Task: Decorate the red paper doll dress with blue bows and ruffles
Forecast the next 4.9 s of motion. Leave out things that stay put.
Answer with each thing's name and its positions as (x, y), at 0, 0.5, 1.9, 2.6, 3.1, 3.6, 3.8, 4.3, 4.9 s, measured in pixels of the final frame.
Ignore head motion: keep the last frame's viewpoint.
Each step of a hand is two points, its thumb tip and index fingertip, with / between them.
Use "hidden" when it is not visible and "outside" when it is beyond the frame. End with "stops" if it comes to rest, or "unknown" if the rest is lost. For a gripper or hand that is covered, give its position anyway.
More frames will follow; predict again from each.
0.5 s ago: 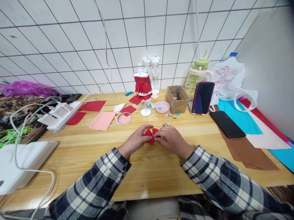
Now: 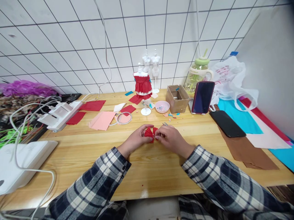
red pleated paper bow: (151, 134) (151, 135) (151, 135) (153, 136) (155, 134) (154, 142) (153, 142) (156, 135) (154, 135)
left hand: (154, 140)/(154, 127) (155, 141)/(155, 128) (155, 140)/(155, 130) (157, 142)/(156, 139) (157, 137)/(156, 136) (153, 138)/(158, 140) (153, 139)/(156, 141) (155, 135)/(153, 131) (154, 133)/(151, 132)
right hand: (156, 137)/(156, 138) (156, 140)/(156, 140) (156, 138)/(156, 139) (157, 134)/(157, 135) (158, 133)/(158, 133) (156, 137)/(158, 137) (155, 139)/(157, 138) (156, 136)/(159, 131) (156, 135)/(157, 129)

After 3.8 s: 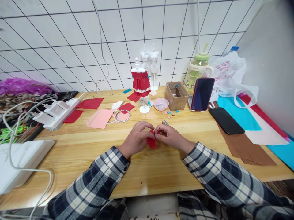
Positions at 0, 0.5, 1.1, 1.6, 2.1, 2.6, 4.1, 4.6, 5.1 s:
red pleated paper bow: (152, 140) (154, 133) (153, 133) (154, 132) (152, 132) (150, 128) (144, 128) (148, 130) (151, 132)
small blue paper strip: (173, 115) (173, 115) (173, 115) (173, 115) (173, 115) (173, 114) (168, 116) (153, 129) (154, 130)
left hand: (151, 137)/(155, 139) (154, 133)/(152, 129) (153, 130)/(150, 130) (154, 132)/(151, 126) (149, 130)/(147, 121) (149, 130)/(147, 120) (146, 129)/(145, 127) (156, 131)/(154, 128) (149, 127)/(149, 129)
right hand: (154, 137)/(156, 136) (155, 134)/(157, 129) (155, 133)/(155, 127) (156, 131)/(157, 126) (165, 121)/(164, 121) (175, 116)/(173, 114) (167, 118)/(168, 117) (155, 129)/(153, 128) (158, 131)/(155, 129)

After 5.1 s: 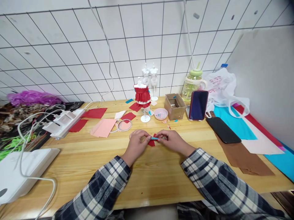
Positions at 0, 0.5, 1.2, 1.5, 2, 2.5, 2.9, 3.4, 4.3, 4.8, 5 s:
red pleated paper bow: (152, 141) (154, 141) (153, 136) (153, 136) (154, 137) (155, 137) (154, 139) (154, 135) stops
left hand: (150, 136)/(150, 138) (155, 140)/(155, 142) (154, 138)/(151, 136) (155, 138)/(152, 135) (157, 139)/(154, 137) (156, 139)/(155, 138) (152, 138)/(152, 140) (155, 139)/(151, 129) (153, 136)/(152, 131) (152, 136)/(151, 133) (152, 136)/(151, 131)
right hand: (159, 140)/(156, 138) (156, 142)/(153, 140) (156, 139)/(156, 139) (155, 140)/(157, 129) (155, 139)/(154, 132) (155, 139)/(154, 134) (155, 140)/(154, 138) (155, 137)/(156, 135) (156, 137)/(157, 128) (155, 137)/(158, 130) (155, 137)/(158, 130)

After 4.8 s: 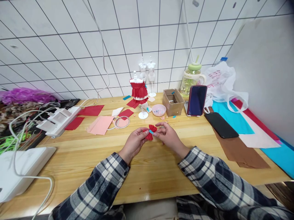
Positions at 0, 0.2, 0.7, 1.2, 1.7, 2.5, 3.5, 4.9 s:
red pleated paper bow: (151, 132) (151, 133) (153, 132) (151, 132) (151, 140) (150, 138) (153, 139) (150, 132)
small blue paper strip: (151, 132) (151, 132) (153, 132) (153, 134) (151, 140) (149, 134) (155, 137) (151, 131)
left hand: (150, 132)/(149, 130) (149, 132)/(148, 127) (150, 136)/(149, 127) (150, 134)/(150, 133) (153, 139)/(152, 138) (153, 136)/(152, 136) (155, 139)/(154, 137) (150, 130)/(148, 131)
right hand: (153, 134)/(156, 127) (153, 134)/(156, 126) (153, 133)/(155, 130) (156, 129)/(155, 125) (155, 138)/(154, 137) (153, 136)/(154, 136) (154, 134)/(157, 136) (151, 133)/(152, 135)

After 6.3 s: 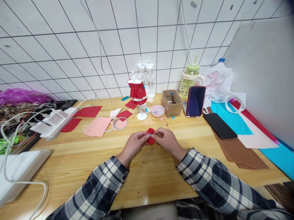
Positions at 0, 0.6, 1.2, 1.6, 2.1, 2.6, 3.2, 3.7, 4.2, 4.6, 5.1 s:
left hand: (152, 136)/(152, 136) (152, 136)/(151, 136) (149, 135)/(148, 135) (151, 137)/(150, 135) (150, 136)/(150, 135) (151, 136)/(151, 135) (149, 134)/(150, 135) (151, 135)/(150, 136) (150, 135)/(148, 130) (155, 141)/(151, 142) (155, 140)/(153, 141)
right hand: (152, 136)/(153, 138) (151, 138)/(152, 138) (160, 131)/(155, 125) (152, 137)/(155, 140) (152, 136)/(153, 136) (152, 137)/(153, 136) (150, 138)/(151, 136) (152, 137)/(152, 136) (153, 133)/(154, 135) (151, 138)/(150, 131) (152, 136)/(153, 134)

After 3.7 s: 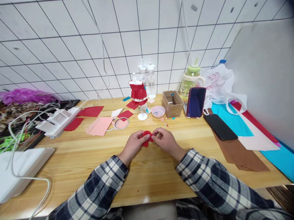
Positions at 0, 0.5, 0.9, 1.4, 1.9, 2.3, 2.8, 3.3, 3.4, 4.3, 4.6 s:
red pleated paper bow: (147, 137) (149, 135) (153, 137) (153, 135) (152, 134) (149, 134) (152, 140) (150, 137) (150, 137) (152, 138) (150, 139)
left hand: (151, 135)/(150, 136) (150, 135)/(148, 130) (155, 140)/(151, 142) (155, 140)/(153, 141) (152, 137)/(151, 135) (149, 135)/(149, 134) (152, 147)/(155, 138) (151, 140)/(151, 137) (152, 139)/(151, 136) (152, 138)/(150, 136) (152, 140)/(148, 137)
right hand: (152, 137)/(152, 136) (154, 133)/(154, 135) (152, 138)/(151, 131) (153, 136)/(153, 134) (153, 136)/(153, 136) (153, 137)/(153, 129) (155, 139)/(154, 130) (152, 137)/(152, 137) (153, 138)/(152, 137) (153, 136)/(155, 136) (152, 138)/(152, 137)

